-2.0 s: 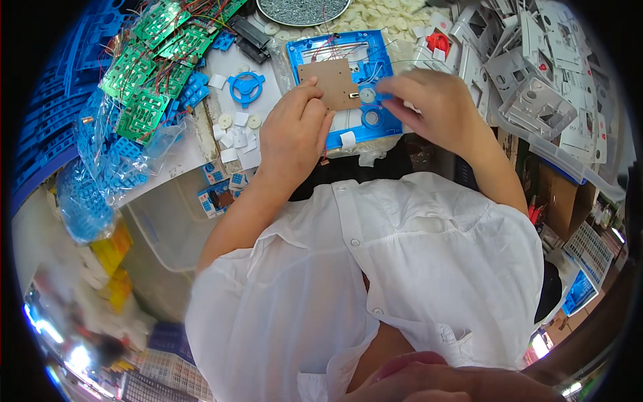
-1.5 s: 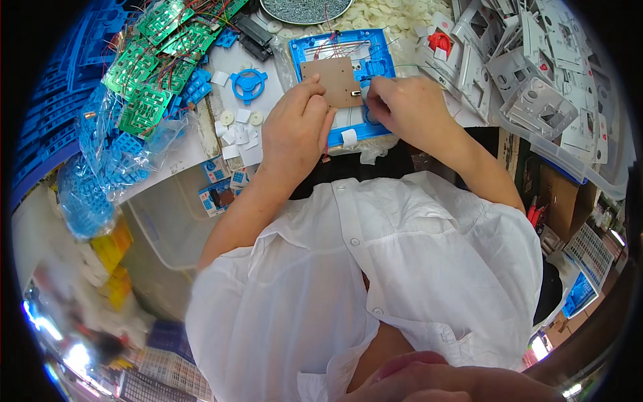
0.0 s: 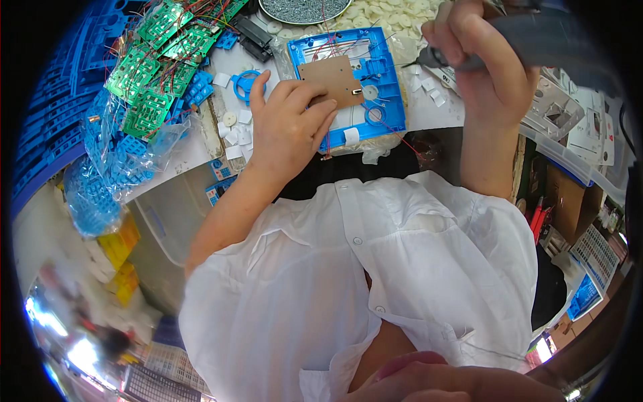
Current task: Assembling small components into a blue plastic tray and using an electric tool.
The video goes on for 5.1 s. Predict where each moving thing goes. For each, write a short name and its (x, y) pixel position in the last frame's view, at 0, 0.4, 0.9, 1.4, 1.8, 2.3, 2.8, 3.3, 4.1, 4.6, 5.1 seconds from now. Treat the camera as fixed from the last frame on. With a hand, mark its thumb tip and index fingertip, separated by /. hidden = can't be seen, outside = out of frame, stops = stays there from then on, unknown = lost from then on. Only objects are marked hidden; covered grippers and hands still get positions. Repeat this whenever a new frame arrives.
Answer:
brown circuit board with wires: (331, 82) (329, 80) (329, 80) (329, 80) (333, 84) (333, 84) (336, 95) stops
gray electric screwdriver: (522, 44) (526, 107) (535, 62) (525, 77) (519, 74) (514, 70) (499, 71) (515, 66) (520, 69) hidden hidden
left hand: (330, 114)/(332, 107) (358, 119)/(361, 113) outside outside (325, 98)/(313, 96) (320, 110)/(325, 103) (324, 121)/(328, 116) (321, 108)/(313, 101) (324, 86)/(323, 79) (299, 106)/(288, 109) (322, 125)/(312, 121)
right hand: (475, 33)/outside (470, 140)/(469, 76) (499, 73)/(486, 18) (469, 92)/(464, 44) (453, 99)/(445, 49) (434, 84)/(443, 46) (406, 89)/(416, 55) (437, 76)/(446, 38) (450, 76)/(459, 39) (485, 43)/(509, 18) (363, 95)/(369, 80)

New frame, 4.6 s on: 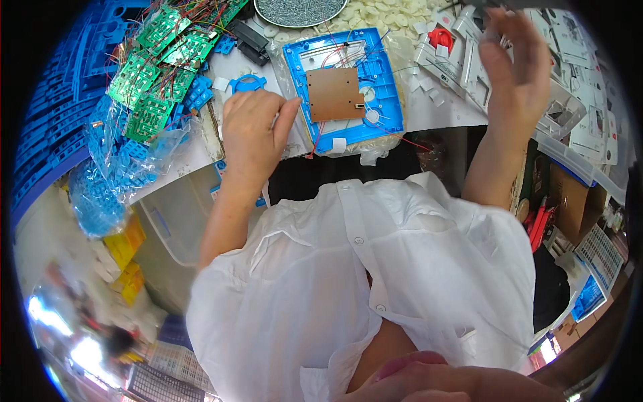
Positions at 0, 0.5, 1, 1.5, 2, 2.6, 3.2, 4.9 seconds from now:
brown circuit board with wires: (334, 94) (333, 95) (333, 94) (328, 87) (331, 92) (333, 88) (326, 84) (322, 87)
left hand: (295, 110)/(284, 113) (317, 127)/(308, 124) (314, 134)/(308, 131) (293, 132)/(287, 132) (312, 134)/(306, 131) (310, 136)/(300, 135) (307, 134)/(301, 133) (319, 132)/(312, 130)
right hand: (476, 38)/(500, 11) (357, 97)/(363, 81) (352, 88)/(357, 57) (344, 83)/(340, 57) (343, 93)/(337, 57) (347, 78)/(332, 57) (336, 71)/(322, 52) unknown

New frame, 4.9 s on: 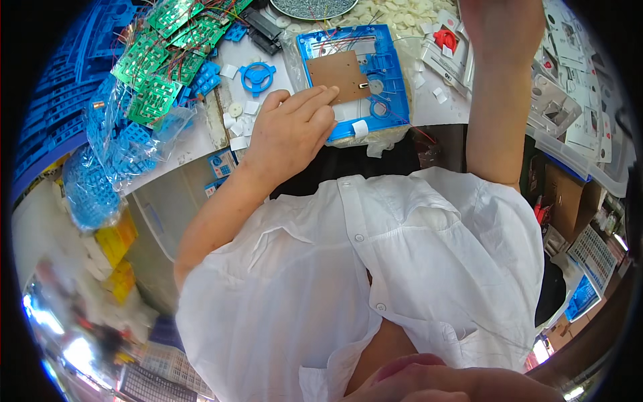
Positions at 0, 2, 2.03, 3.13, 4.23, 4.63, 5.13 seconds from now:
gray electric screwdriver: hidden (466, 60) (467, 61) (514, 97) (489, 29) (502, 60) (456, 21)
left hand: (330, 121)/(324, 118) (332, 119)/(329, 112) (332, 119)/(329, 112) (359, 114)/(357, 108) outside/(317, 6) (341, 85)/(338, 81) (334, 108)/(331, 93)

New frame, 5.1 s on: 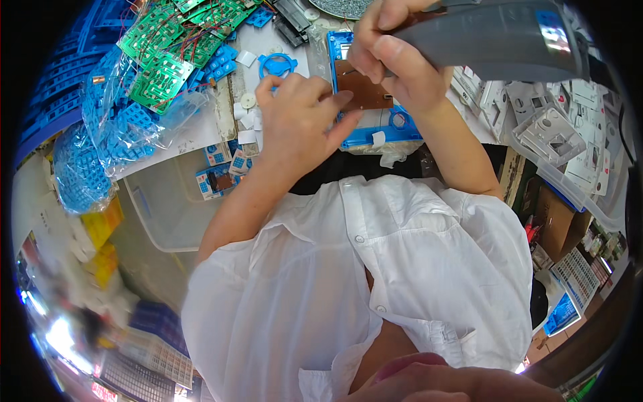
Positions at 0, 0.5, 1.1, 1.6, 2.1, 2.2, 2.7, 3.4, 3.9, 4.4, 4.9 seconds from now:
gray electric screwdriver: (482, 43) (440, 39) (517, 31) hidden hidden hidden hidden hidden hidden hidden hidden
small white-backed component: (379, 139) (379, 139) (379, 139) (379, 139) (387, 138) (378, 136) (423, 135) stops
left hand: (351, 114)/(350, 97) (351, 116)/(351, 98) (333, 154)/(325, 141) (336, 162)/(344, 153) (322, 136)/(332, 124) (346, 127)/(355, 115) (397, 147)/(406, 106) (352, 137)/(353, 132) stops
right hand: (376, 48)/(389, 21) (331, 64)/(354, 51) unknown

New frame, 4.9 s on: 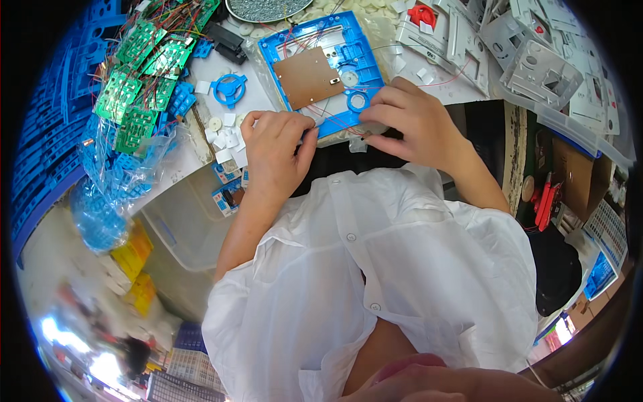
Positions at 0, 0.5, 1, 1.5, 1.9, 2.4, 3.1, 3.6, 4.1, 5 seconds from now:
small white-backed component: (373, 111) (373, 111) (373, 111) (373, 111) (373, 111) (383, 113) (379, 114) (319, 111) stops
left hand: (313, 130)/(310, 128) (310, 132)/(308, 127) (304, 120)/(303, 114) (306, 123)/(305, 117) (330, 140)/(334, 121) (359, 145)/(371, 120) (362, 144)/(370, 116) (323, 141)/(323, 133) (326, 132)/(319, 117) (316, 120)/(319, 116)
right hand: (379, 140)/(369, 118) (372, 129)/(367, 118) (385, 105)/(376, 91) (383, 119)/(380, 112) (390, 114)/(386, 102) (383, 114)/(388, 100) (381, 110)/(387, 96) (349, 127)/(337, 113) (331, 124)/(330, 116) (340, 116)/(329, 110)

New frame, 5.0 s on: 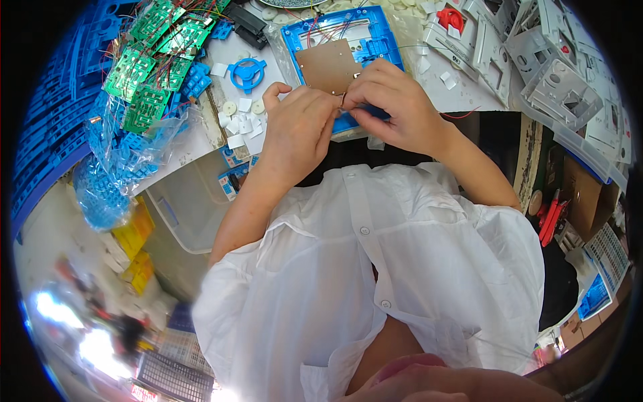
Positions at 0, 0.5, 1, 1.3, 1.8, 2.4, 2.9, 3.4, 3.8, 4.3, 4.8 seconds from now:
small white-backed component: (343, 100) (340, 101) (338, 101) (337, 102) (339, 97) (341, 101) (345, 98) (349, 102) (351, 102) (333, 112) (333, 112)
left hand: (335, 113)/(339, 109) (342, 117)/(335, 110) (338, 116)/(336, 111) (336, 115)/(335, 113) (337, 111)/(338, 108) (337, 109)/(330, 107) (344, 116)/(336, 118) (338, 112)/(336, 109) (339, 115)/(340, 113) (308, 143)/(309, 134) (323, 138)/(323, 134)
right hand: (360, 111)/(351, 104) (359, 110)/(353, 103) (356, 111)/(351, 105) (354, 112)/(348, 102) (357, 109)/(349, 98) (357, 100)/(353, 96) (358, 95)/(353, 90) (356, 105)/(345, 93) (358, 109)/(348, 98) (344, 105)/(339, 105) (342, 111)/(337, 104)

